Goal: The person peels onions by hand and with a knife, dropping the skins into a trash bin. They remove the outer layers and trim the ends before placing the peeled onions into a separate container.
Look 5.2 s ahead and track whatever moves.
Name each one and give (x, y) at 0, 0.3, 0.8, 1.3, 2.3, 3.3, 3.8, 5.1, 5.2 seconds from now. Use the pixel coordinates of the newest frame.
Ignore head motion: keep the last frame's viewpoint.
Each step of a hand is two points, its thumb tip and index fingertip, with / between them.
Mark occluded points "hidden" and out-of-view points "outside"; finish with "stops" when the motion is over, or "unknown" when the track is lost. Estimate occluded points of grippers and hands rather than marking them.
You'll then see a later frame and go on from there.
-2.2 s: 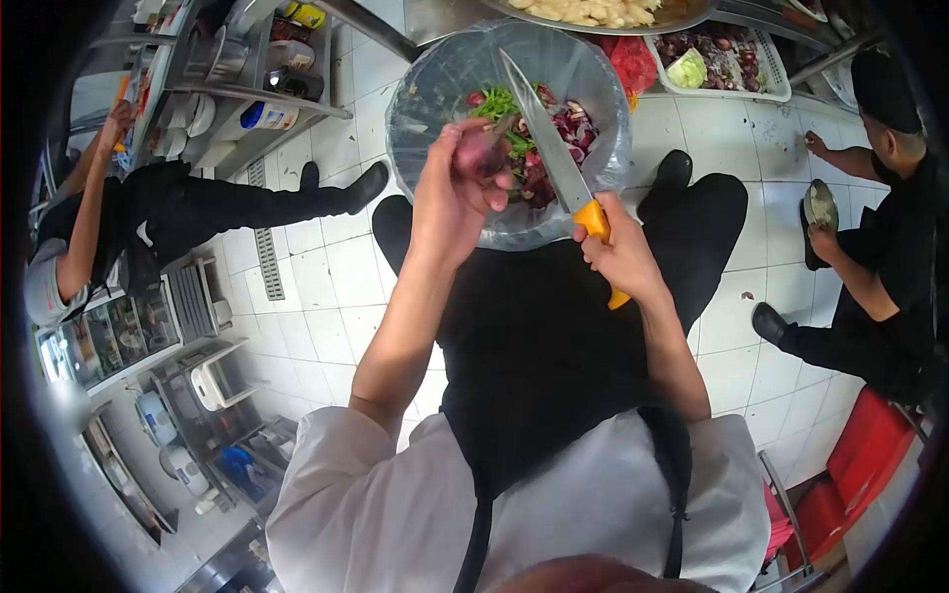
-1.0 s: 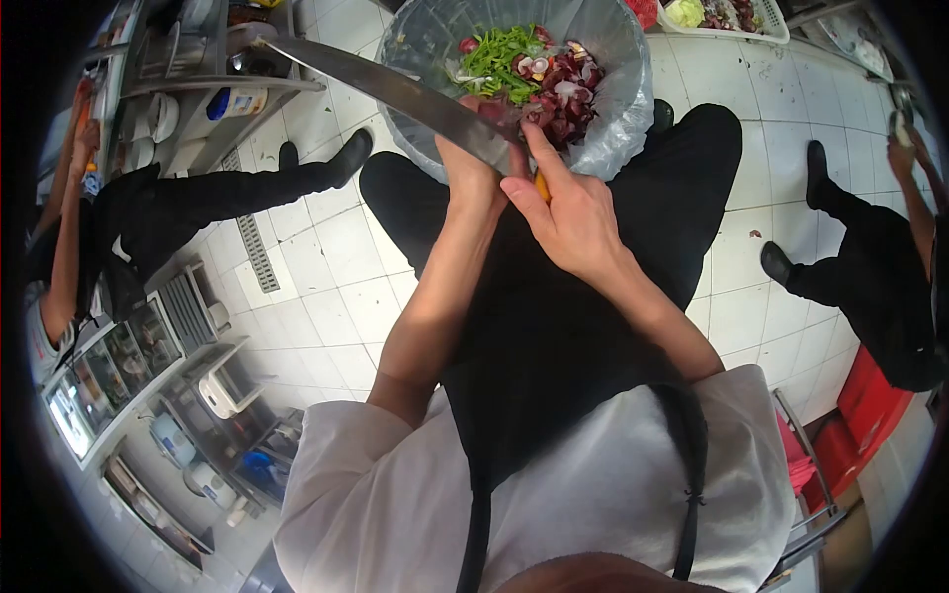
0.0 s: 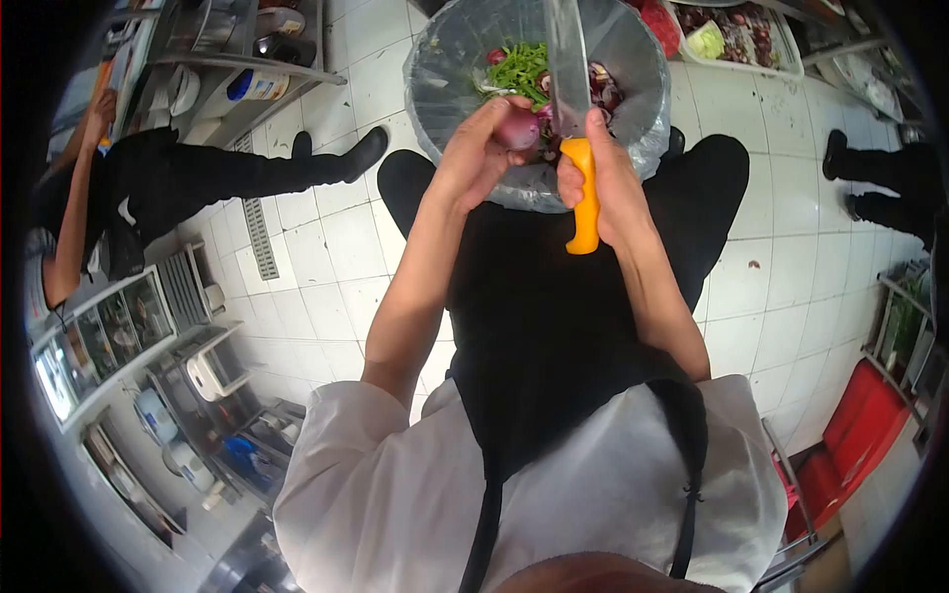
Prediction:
large knife with yellow handle: (571, 104) (607, 74) (496, 95) (484, 111) (480, 119) (482, 95) (508, 95) (523, 103) (525, 100)
red onion: (516, 129) (500, 127) (514, 131) (521, 132) (514, 131) (510, 127) (522, 113) (524, 104) (527, 101)
left hand: (500, 96)/(527, 101) (478, 101)/(507, 98) (491, 90)/(526, 100) (477, 92)/(494, 96) (468, 86)/(492, 101) (459, 85)/(482, 101) (481, 94)/(495, 107) (493, 84)/(502, 93) (501, 83)/(510, 92)
right hand: (594, 110)/(571, 158) (617, 92)/(589, 132) (531, 149)/(568, 117) (521, 168)/(545, 147) (519, 174)/(546, 141) (510, 143)/(532, 135) (520, 121)/(533, 119) (535, 137)/(536, 138) (538, 134)/(540, 137)

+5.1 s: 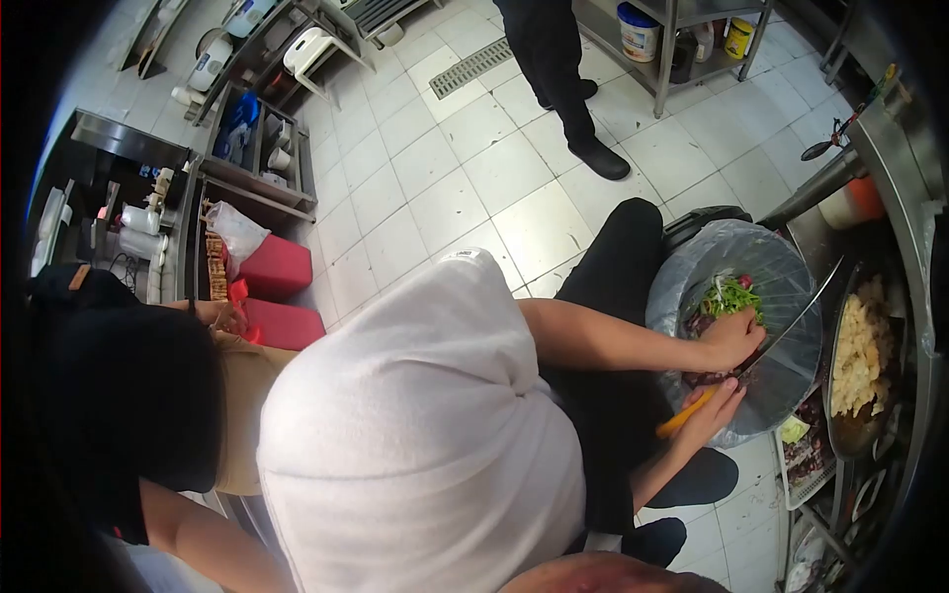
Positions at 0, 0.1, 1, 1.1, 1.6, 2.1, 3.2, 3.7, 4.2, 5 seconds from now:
large knife with yellow handle: (753, 359) (756, 359) (775, 337) (775, 341) (771, 363) (767, 383) (759, 388) stops
red onion: (746, 353) (748, 353) hidden hidden hidden (721, 337) (715, 338) (718, 336) (716, 347) (722, 351)
left hand: (758, 327)/(748, 331) (759, 333)/(749, 336) (733, 350)/(724, 342) (733, 344)/(726, 334) (736, 325)/(730, 313) (723, 359)/(725, 339) (713, 351)/(723, 325) (720, 350)/(719, 333) (737, 332)/(735, 336) (730, 351)/(725, 348)
right hand: (735, 378)/(727, 372) (738, 380)/(728, 374) (762, 378)/(736, 400) (766, 376)/(741, 401) (767, 374)/(743, 401) (769, 395)/(736, 414) (765, 395)/(738, 404) stops

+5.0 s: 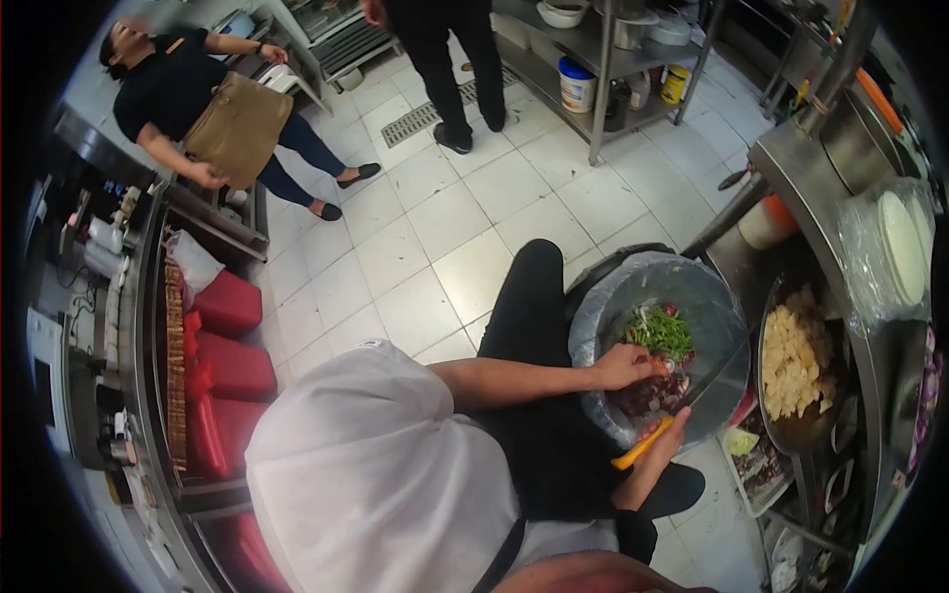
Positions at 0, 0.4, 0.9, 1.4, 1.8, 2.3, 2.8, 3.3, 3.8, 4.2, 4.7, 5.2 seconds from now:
large knife with yellow handle: (685, 403) (684, 404) (682, 402) (670, 406) (658, 407) (668, 402) (677, 391) (674, 374) (684, 382) (660, 340) (658, 336) (670, 342)
red onion: (644, 369) (645, 362) (656, 396) (650, 401) (646, 397) (644, 397) (643, 389) (651, 376) (655, 348) (652, 357) (657, 352) (648, 356)
left hand: (651, 368)/(647, 367) (650, 380)/(654, 358) (655, 419)/(661, 393) (646, 414)/(664, 396) (654, 396)/(655, 389) (645, 400)/(643, 387) (642, 394)/(646, 384) (648, 393)/(669, 367) (669, 327)/(665, 349) (669, 330)/(664, 354) (666, 329)/(661, 350) (660, 330)/(659, 345)
right hand: (692, 409)/(669, 418) (693, 408)/(665, 423) (690, 404)/(666, 411) (676, 397)/(666, 392) (667, 389)/(660, 393) (665, 389)/(663, 389) (672, 378)/(669, 382) (674, 369)/(657, 369) (667, 385)/(681, 380) (635, 379)/(672, 375) (632, 376)/(669, 371) (647, 376)/(668, 367)

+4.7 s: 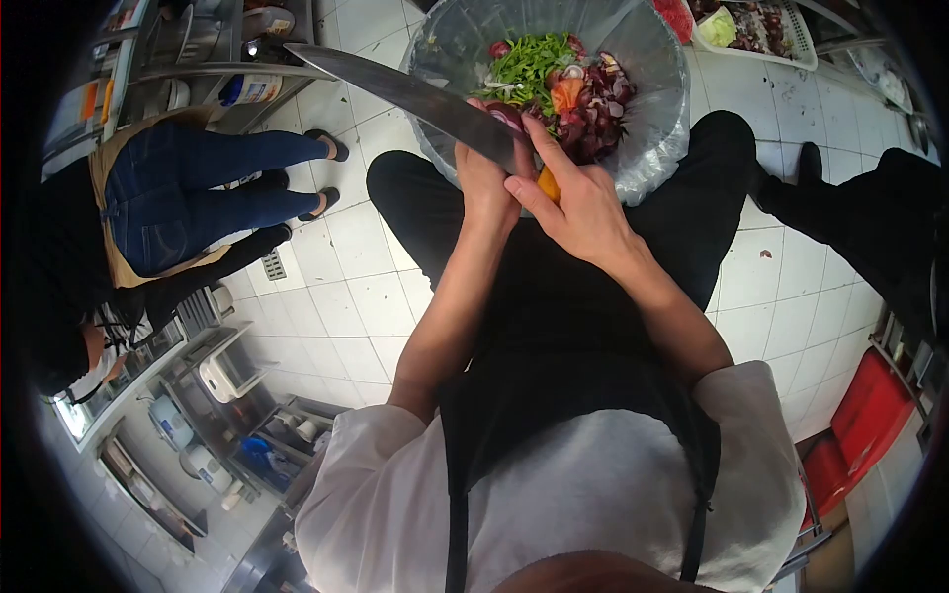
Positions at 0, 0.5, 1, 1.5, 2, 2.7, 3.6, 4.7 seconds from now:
large knife with yellow handle: (467, 125) (487, 106) (540, 106) (539, 107) (473, 130) (506, 118) (595, 113) (610, 118)
red onion: (503, 123) (507, 134) (515, 132) (504, 131) (507, 134) (510, 146) (541, 138) (544, 145)
left hand: (468, 103)/(504, 114) (469, 111)/(502, 110) (487, 104)/(519, 116) (469, 109)/(504, 111) (466, 119)/(503, 124) (476, 116)/(509, 121) (516, 115)/(544, 111) (545, 114)/(550, 115)
right hand: (511, 186)/(537, 115) (523, 162)/(530, 114) (554, 139)/(552, 118) (556, 143)/(595, 114) (513, 186)/(536, 126) (537, 170)/(563, 113) (601, 128)/(576, 136) (616, 130)/(608, 127)

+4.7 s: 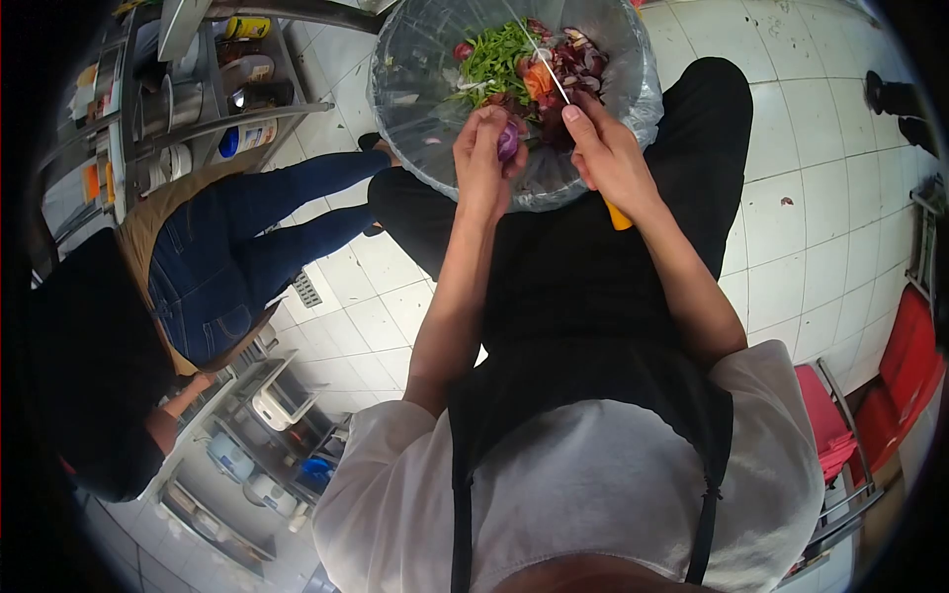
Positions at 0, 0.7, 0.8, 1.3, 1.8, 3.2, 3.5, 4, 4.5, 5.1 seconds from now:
large knife with yellow handle: (565, 98) (466, 130) (471, 123) (543, 113) (562, 113) (545, 123) (542, 122) (547, 123) (546, 120) (558, 117)
red onion: (506, 141) (504, 130) (505, 131) (515, 128) (509, 125) (499, 132) (509, 132) (500, 134) (506, 143) (465, 150)
left hand: (497, 111)/(505, 110) (476, 111)/(502, 116) (480, 112)/(507, 120) (488, 105)/(520, 108) (517, 123)/(521, 108) (516, 131)/(505, 110) (522, 137)/(513, 114) (519, 125)/(508, 112) (532, 150)/(519, 121) (442, 142)/(465, 122)
right hand: (569, 110)/(569, 107) (511, 182)/(533, 123) (516, 175)/(534, 121) (551, 133)/(527, 136) (567, 126)/(582, 110) (538, 150)/(559, 112) (536, 152)/(561, 111) (537, 152)/(569, 112) (522, 140)/(540, 114) (536, 143)/(549, 123)

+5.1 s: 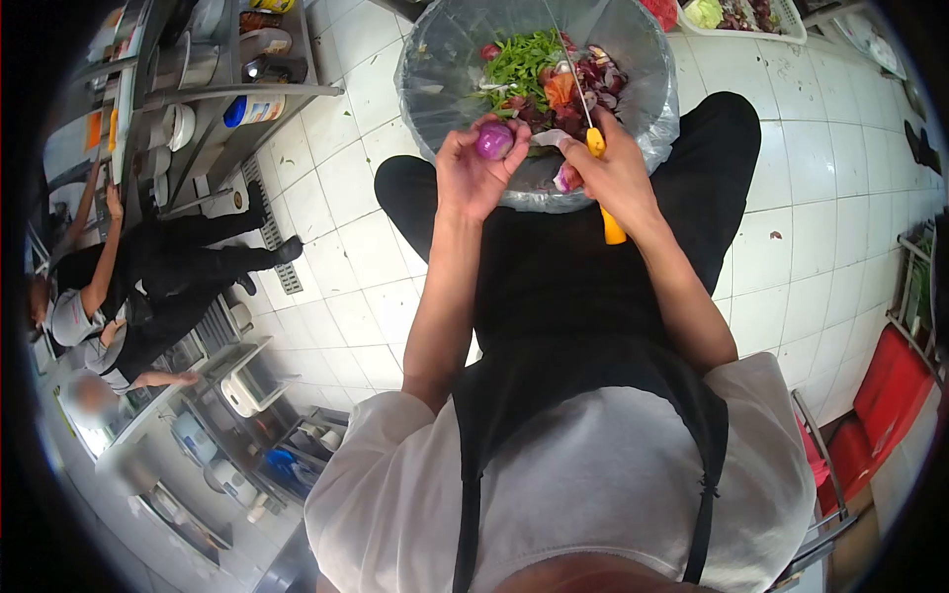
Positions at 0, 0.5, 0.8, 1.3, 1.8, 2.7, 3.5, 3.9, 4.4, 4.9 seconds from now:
large knife with yellow handle: (589, 122) (577, 133) (582, 128) (578, 138) (578, 146) (599, 166) (623, 139) (634, 126) (565, 85) (503, 98)
red onion: (494, 141) (475, 151) (496, 148) (470, 102) hidden hidden hidden hidden hidden hidden
red onion: hidden hidden hidden hidden hidden hidden outside (820, 74) (658, 226) (493, 142)
left hand: (473, 130)/(497, 114) (460, 120)/(480, 127) (445, 113)/(496, 122) (382, 36)/(475, 80) unknown
right hand: (567, 142)/(578, 127) (566, 154)/(606, 126) (571, 154)/(609, 123) (571, 170)/(598, 124) (577, 173)/(597, 187) (597, 134)/(563, 138) (657, 67)/(623, 67) (617, 79)/(587, 64) (589, 112)/(578, 83) (554, 162)/(559, 128)

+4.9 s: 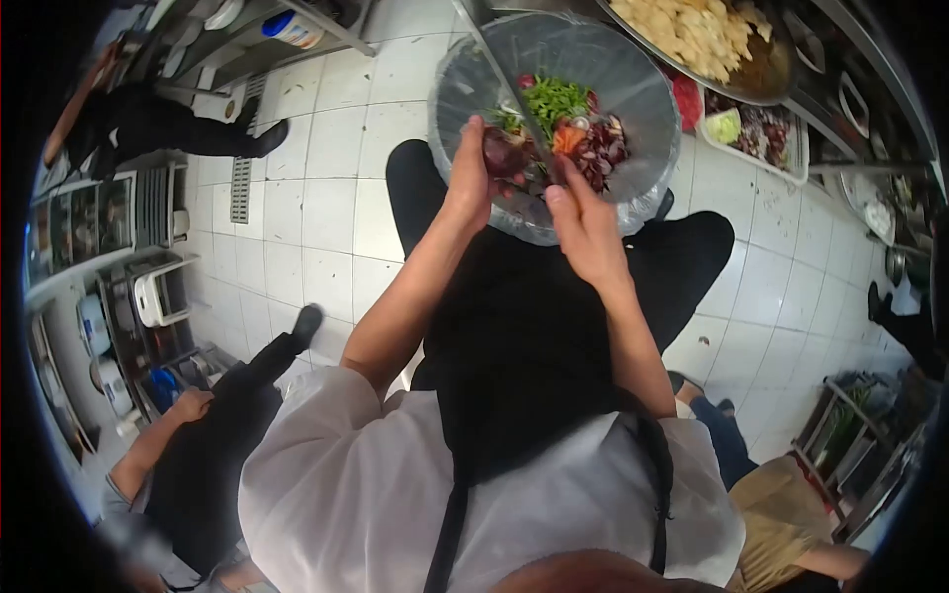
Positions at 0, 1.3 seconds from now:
large knife with yellow handle: (531, 122) (520, 140)
left hand: (473, 117)/(512, 138) (502, 114)/(544, 125)
right hand: (550, 190)/(562, 166) (543, 208)/(573, 177)

